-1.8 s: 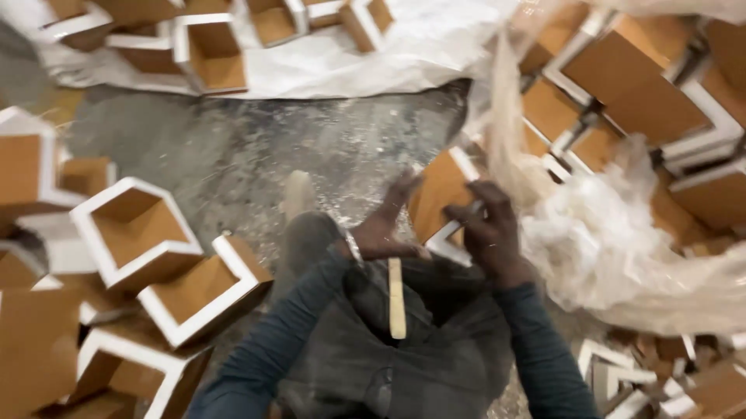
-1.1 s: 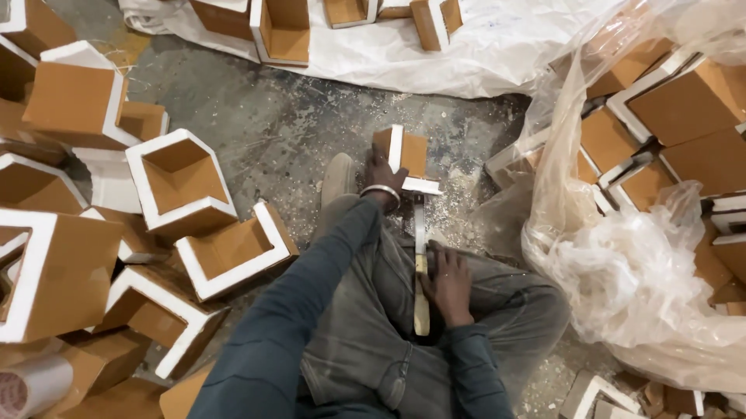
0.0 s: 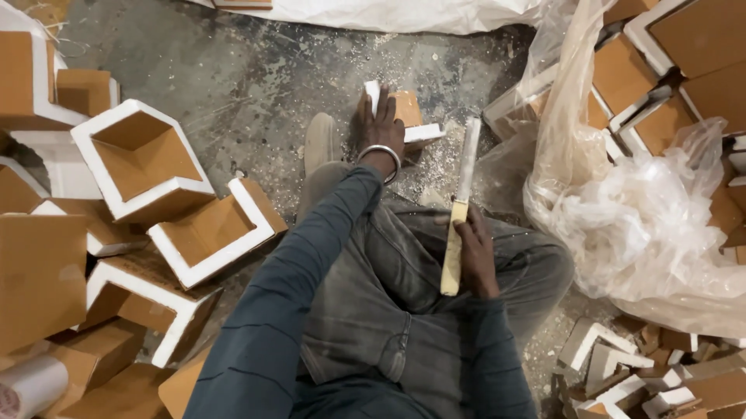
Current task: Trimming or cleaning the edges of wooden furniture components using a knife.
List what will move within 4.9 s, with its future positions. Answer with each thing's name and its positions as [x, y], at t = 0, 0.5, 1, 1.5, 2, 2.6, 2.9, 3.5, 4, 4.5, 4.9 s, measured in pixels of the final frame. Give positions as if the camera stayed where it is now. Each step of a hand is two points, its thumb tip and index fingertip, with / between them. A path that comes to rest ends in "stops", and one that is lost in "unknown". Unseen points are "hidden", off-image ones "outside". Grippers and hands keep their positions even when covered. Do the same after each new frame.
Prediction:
cardboard and foam corner protector: [399, 118] [407, 113] [403, 115] [402, 114] [402, 108] [406, 116] [406, 109] [402, 106] [411, 138] [407, 131] [402, 138]
knife with pale handle: [460, 206] [445, 171] [433, 163] [429, 143] [426, 139] [429, 166] [423, 146] [415, 140] [425, 166] [423, 172] [421, 205]
left hand: [400, 134]/[394, 123] [410, 134]/[409, 126] [413, 136]/[410, 128] [411, 129]/[408, 126] [408, 129]/[408, 127] [412, 143]/[410, 131] [414, 135]/[414, 123] [410, 139]/[407, 126] [444, 135]/[421, 114] [451, 125]/[421, 113] [445, 118]/[414, 113]
right hand: [459, 222]/[458, 200] [440, 178]/[449, 168] [429, 173]/[444, 158] [430, 160]/[440, 145] [428, 160]/[433, 153] [428, 181]/[436, 169] [424, 163]/[433, 152] [417, 157]/[427, 147] [420, 169]/[429, 157] [425, 186]/[431, 181] [424, 207]/[427, 201]

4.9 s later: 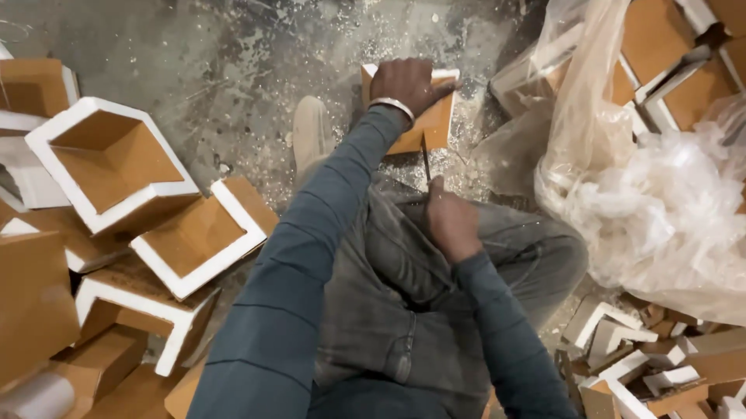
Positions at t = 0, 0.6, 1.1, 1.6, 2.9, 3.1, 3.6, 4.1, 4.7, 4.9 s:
cardboard and foam corner protector: [410, 108] [419, 113] [416, 106] [421, 109] [417, 125] [412, 122] [413, 113] [414, 114] [407, 95] [409, 93]
knife with pale handle: [429, 180] [440, 160] [432, 163] [433, 165] [448, 153] [442, 156] [445, 173] [440, 188] [438, 244] [433, 232]
left hand: [462, 86]/[424, 77] [452, 72]/[414, 79] [448, 69]/[410, 78] [449, 68]/[410, 78] [424, 146]/[443, 112] [397, 133]/[434, 97] [389, 122]/[433, 83] [389, 124]/[431, 80] [392, 122]/[424, 66] [396, 119]/[426, 62]
right hand: [434, 186]/[437, 178] [437, 173]/[442, 167] [436, 180]/[438, 182] [435, 183]/[441, 178] [452, 167]/[456, 168] [447, 167]/[450, 158] [449, 185]/[455, 175] [442, 191]/[447, 186] [441, 240]/[451, 233] [480, 187]/[510, 154]

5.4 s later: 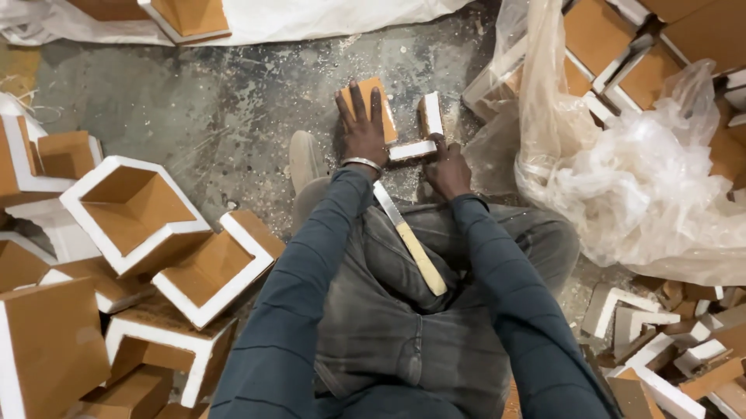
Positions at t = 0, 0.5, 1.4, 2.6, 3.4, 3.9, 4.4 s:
cardboard and foam corner protector: [367, 112] [349, 99] [354, 71] hidden hidden hidden hidden
narrow L-shaped cardboard and foam strip: [424, 137] [497, 146] hidden hidden hidden hidden hidden
left hand: [365, 139]/[376, 85] [361, 128]/[340, 89] [344, 93]/[330, 63] outside [372, 121]/[366, 112] [378, 123]/[370, 117] [380, 124]/[370, 120]
right hand: [426, 166]/[431, 135] [495, 184]/[512, 160] [664, 326]/[696, 330] [508, 211]/[515, 208] [737, 79]/outside outside outside

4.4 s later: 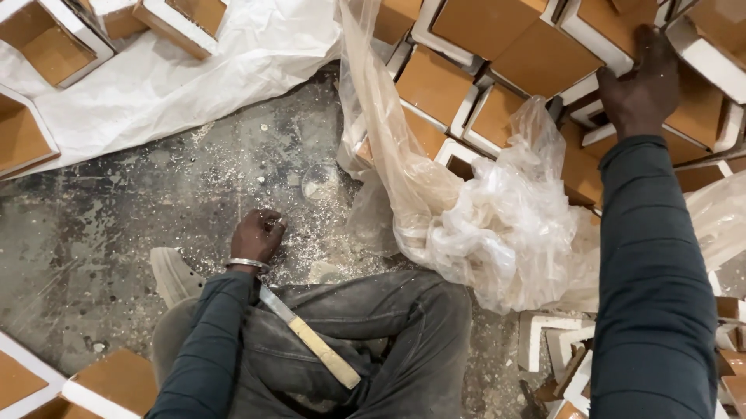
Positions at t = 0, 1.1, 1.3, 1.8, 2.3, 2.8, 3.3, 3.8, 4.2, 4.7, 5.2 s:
knife with pale handle: [307, 334] [307, 334] [307, 334] [307, 334] [342, 291] [305, 270] [292, 276] [288, 275] [288, 262] [290, 253] [288, 251]
cardboard and foam corner protector: [612, 29] [525, 211] [418, 249] [284, 263] [206, 229] [241, 228] [246, 219] stops
left hand: [285, 222]/[277, 217] [300, 259]/[295, 230] [313, 338]/[293, 271] [244, 342]/[232, 310] [226, 243]/[205, 226] [257, 251]/[247, 232] [259, 242]/[255, 227] [262, 236]/[258, 229] [269, 238]/[258, 229] [268, 237]/[257, 227] [261, 230]/[260, 227]
right hand: [609, 75]/[647, 31] [562, 263]/[557, 236] [476, 267]/[451, 250] [346, 298]/[344, 290] [350, 318]/[354, 302] [310, 301]/[311, 287] [293, 296]/[296, 276] [292, 292]/[293, 275] [292, 276]/[300, 260] [295, 271]/[304, 253] [296, 271]/[304, 246]

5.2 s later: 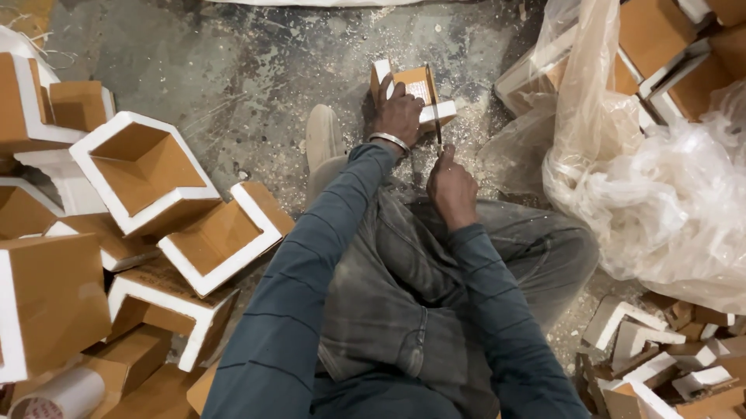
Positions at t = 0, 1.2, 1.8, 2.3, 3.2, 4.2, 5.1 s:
knife with pale handle: [439, 142] [436, 133] [436, 131] [434, 124] [444, 147] [444, 177] [440, 161]
cardboard and foam corner protector: [411, 95] [413, 96] [415, 88] [419, 86] [427, 133] [425, 131] [424, 122]
left hand: [422, 113]/[419, 110] [415, 112]/[416, 112] [415, 119]/[419, 112] [420, 120]/[420, 109] [440, 127]/[428, 90] [469, 107]/[432, 98] [470, 102]/[429, 99]
right hand: [441, 164]/[455, 143] [438, 149]/[443, 140] [440, 160]/[446, 147] [434, 150]/[442, 145] [444, 153]/[448, 144] [446, 184]/[453, 180] [441, 180]/[449, 167]

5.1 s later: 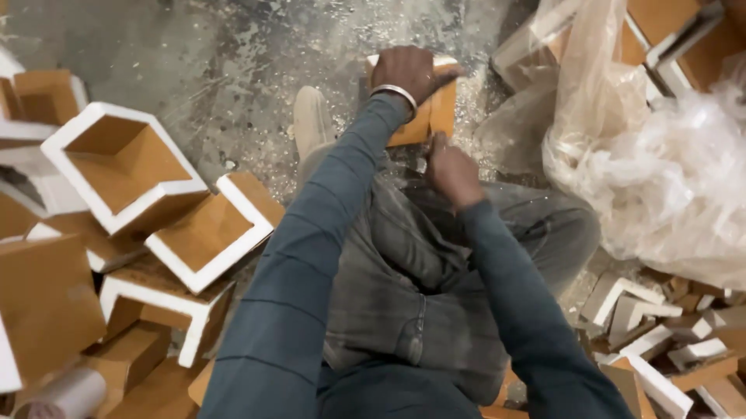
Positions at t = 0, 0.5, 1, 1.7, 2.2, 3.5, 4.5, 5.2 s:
knife with pale handle: [431, 140] [429, 148] [422, 143] [423, 128] [430, 124] [426, 152] [430, 157] [417, 130]
cardboard and foam corner protector: [414, 99] [410, 98] [407, 96] [401, 81] [410, 77] [403, 74] stops
left hand: [461, 76]/[418, 74] [453, 66]/[409, 70] [447, 59]/[408, 52] [423, 116]/[437, 61] [424, 112]/[446, 58] [419, 116]/[439, 57] stops
right hand: [433, 160]/[441, 145] [433, 162]/[439, 154] [427, 151]/[435, 130] [425, 144]/[431, 131] [431, 140]/[440, 127] [434, 167]/[438, 154] [430, 171]/[438, 166] [419, 152]/[420, 152]

